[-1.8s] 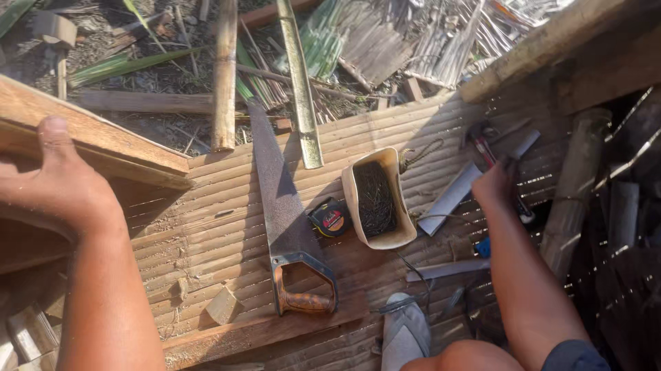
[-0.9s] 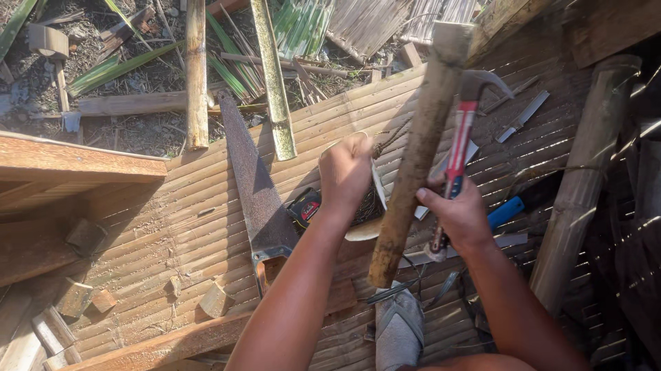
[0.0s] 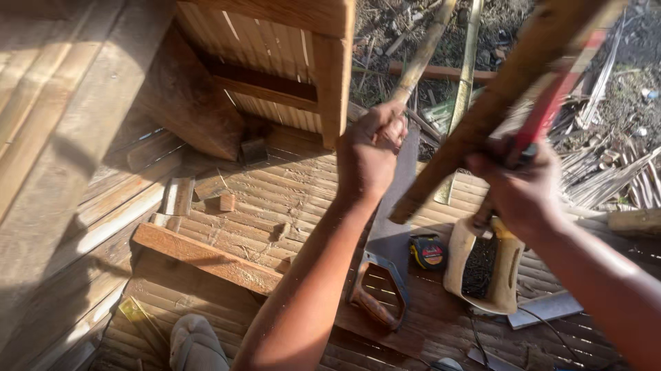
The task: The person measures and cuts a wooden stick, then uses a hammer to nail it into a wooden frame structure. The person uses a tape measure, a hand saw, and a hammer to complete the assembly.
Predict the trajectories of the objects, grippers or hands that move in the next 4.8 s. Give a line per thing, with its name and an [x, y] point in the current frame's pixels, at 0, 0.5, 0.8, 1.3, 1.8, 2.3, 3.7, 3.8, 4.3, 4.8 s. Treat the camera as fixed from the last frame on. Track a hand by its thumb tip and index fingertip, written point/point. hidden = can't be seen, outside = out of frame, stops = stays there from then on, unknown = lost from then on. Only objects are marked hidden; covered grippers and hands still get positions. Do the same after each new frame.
claw hammer with red and black handle: [537, 118] [376, 99] [389, 93] [403, 61] [404, 63] [404, 69] [385, 50] [386, 48] [378, 186] [368, 149]
short brown bamboo stick: [494, 103] [354, 86] [343, 80] [340, 68] [336, 67] [339, 73] [332, 68] [329, 65] [323, 60] [325, 59]
small metal nail: hidden hidden hidden hidden hidden hidden [322, 88] [324, 85] [324, 73] [327, 74]
left hand: [399, 127]/[403, 114] [305, 82]/[303, 76] [317, 87]/[311, 80] [319, 81]/[313, 76] [317, 81]/[317, 74] [320, 78]/[318, 74] [323, 86]/[317, 83] [324, 85]/[318, 84] [329, 75]/[322, 73] [331, 75]/[325, 74]
right hand: [478, 166]/[497, 159] [346, 121]/[353, 124] [347, 111]/[360, 116] [346, 84]/[363, 87] [349, 87]/[366, 90] [351, 88]/[366, 91] [343, 90]/[356, 91] [357, 92]/[364, 93] [385, 172]/[385, 159] [374, 151]/[384, 150]

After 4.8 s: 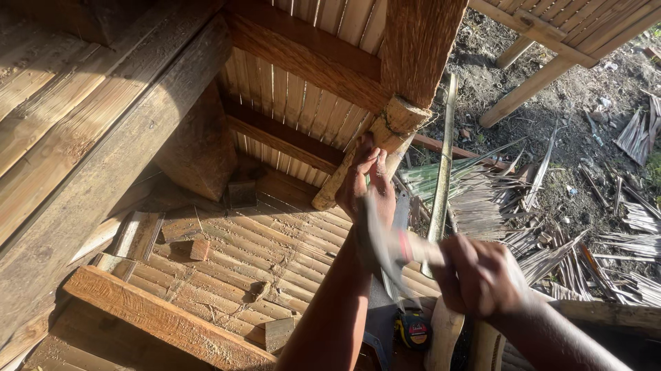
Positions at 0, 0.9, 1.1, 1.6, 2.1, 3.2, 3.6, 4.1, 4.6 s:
claw hammer with red and black handle: [423, 251] [426, 224] [420, 221] [432, 272] [417, 246] [434, 315] [417, 212] [411, 330] [410, 226]
left hand: [381, 156]/[376, 154] [393, 156]/[363, 131] [395, 156]/[364, 132] [390, 158]/[355, 133] [391, 159]/[361, 143] [384, 160]/[356, 138] [389, 162]/[362, 148] [389, 163]/[359, 140] [381, 166]/[359, 143]
right hand: [433, 257]/[442, 255] [442, 231]/[409, 250] [437, 230]/[402, 248] [434, 274]/[435, 267] [436, 270]/[435, 265] [432, 270]/[438, 266] [422, 236]/[437, 243] [432, 267]/[439, 264] [423, 235]/[440, 235]

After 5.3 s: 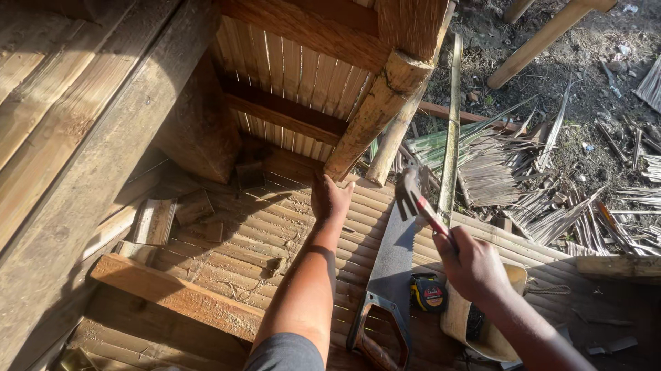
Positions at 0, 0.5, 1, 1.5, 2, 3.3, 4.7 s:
claw hammer with red and black handle: [434, 222] [396, 242] [387, 254] [358, 238] [361, 220] [540, 314] [398, 219]
short brown bamboo stick: [371, 118] [363, 108] [369, 107] [366, 118] [364, 118] hidden [349, 113]
left hand: [352, 183]/[323, 171] [341, 171]/[322, 172] [351, 172]/[332, 169] [352, 175]/[336, 171] [353, 173]/[339, 170] [467, 291]/[467, 288] [314, 182]/[310, 176]
right hand: [440, 238]/[450, 247] [404, 259]/[413, 265] [397, 271]/[407, 267] [369, 225]/[377, 220] [369, 226]/[378, 229] [540, 316]/[521, 319] [406, 235]/[408, 220]

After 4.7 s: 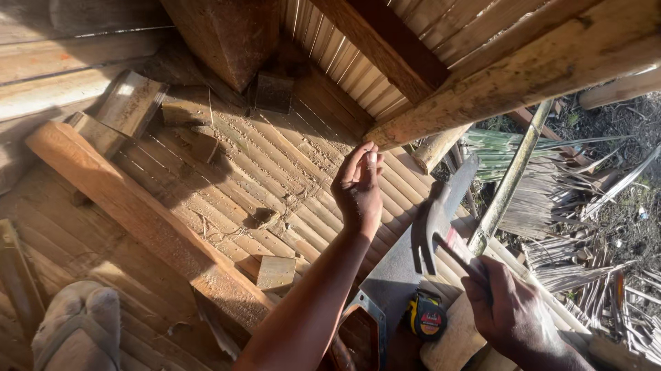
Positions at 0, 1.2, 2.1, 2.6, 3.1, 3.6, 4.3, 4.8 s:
claw hammer with red and black handle: [467, 260] [414, 194] [408, 195] [391, 308] [411, 232] [406, 270] [412, 237] [424, 283]
small metal nail: [373, 150] [384, 139] [389, 144] stops
left hand: [374, 159]/[372, 148] [388, 147]/[384, 140] [384, 155]/[369, 141] [384, 150]/[369, 128] [383, 153]/[371, 132] [383, 153]/[366, 124] [378, 155]/[372, 125] [384, 154]/[367, 135]
right hand: [469, 287]/[482, 270] [419, 226]/[432, 221] [407, 228]/[418, 227] [414, 251]/[425, 249] [421, 244]/[433, 236] [418, 233]/[427, 232] [425, 223]/[436, 222] [435, 232]/[443, 229]

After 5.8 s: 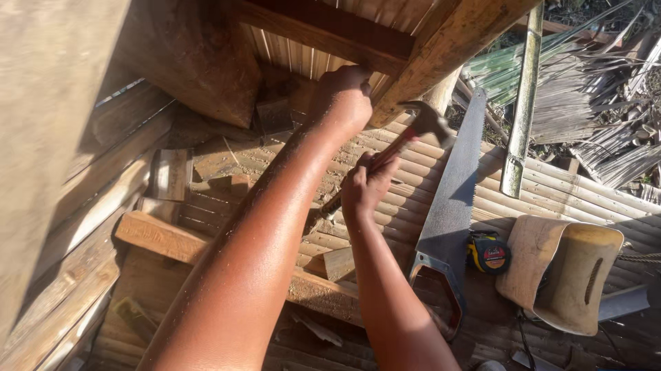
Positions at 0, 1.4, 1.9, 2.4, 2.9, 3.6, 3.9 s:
claw hammer with red and black handle: [384, 157] [379, 156] [379, 155] [379, 157] [378, 155] [395, 157] [423, 191]
left hand: [367, 89]/[373, 83] [408, 82]/[399, 82] [405, 87]/[397, 87] [406, 81]/[399, 90] [404, 83]/[398, 90] [414, 91]/[401, 89] [412, 89]/[399, 88]
right hand: [367, 164]/[377, 161] [360, 156]/[372, 156] [353, 153]/[368, 152] [347, 151]/[338, 147] [368, 167]/[352, 154] [382, 155]/[400, 148] [407, 192]/[414, 183]

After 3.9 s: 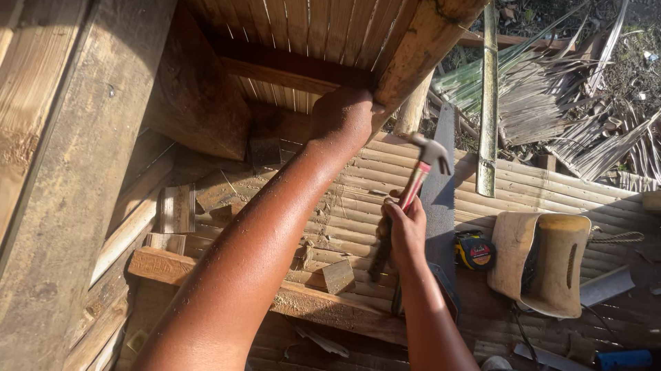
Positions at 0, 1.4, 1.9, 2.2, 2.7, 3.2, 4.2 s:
claw hammer with red and black handle: [407, 196] [408, 202] [377, 190] [376, 195] [374, 189] [419, 193] [308, 181]
left hand: [379, 107]/[367, 107] [365, 109]/[365, 110] [365, 107]/[363, 108] [366, 109]/[364, 109] [363, 110]/[362, 112] [343, 130]/[342, 134] [341, 163]/[336, 158]
right hand: [391, 199]/[398, 189] [389, 192]/[392, 200] [365, 196]/[369, 202] [365, 195]/[367, 199] [370, 200]/[378, 198] [408, 201]/[406, 196] [295, 191]/[295, 187]

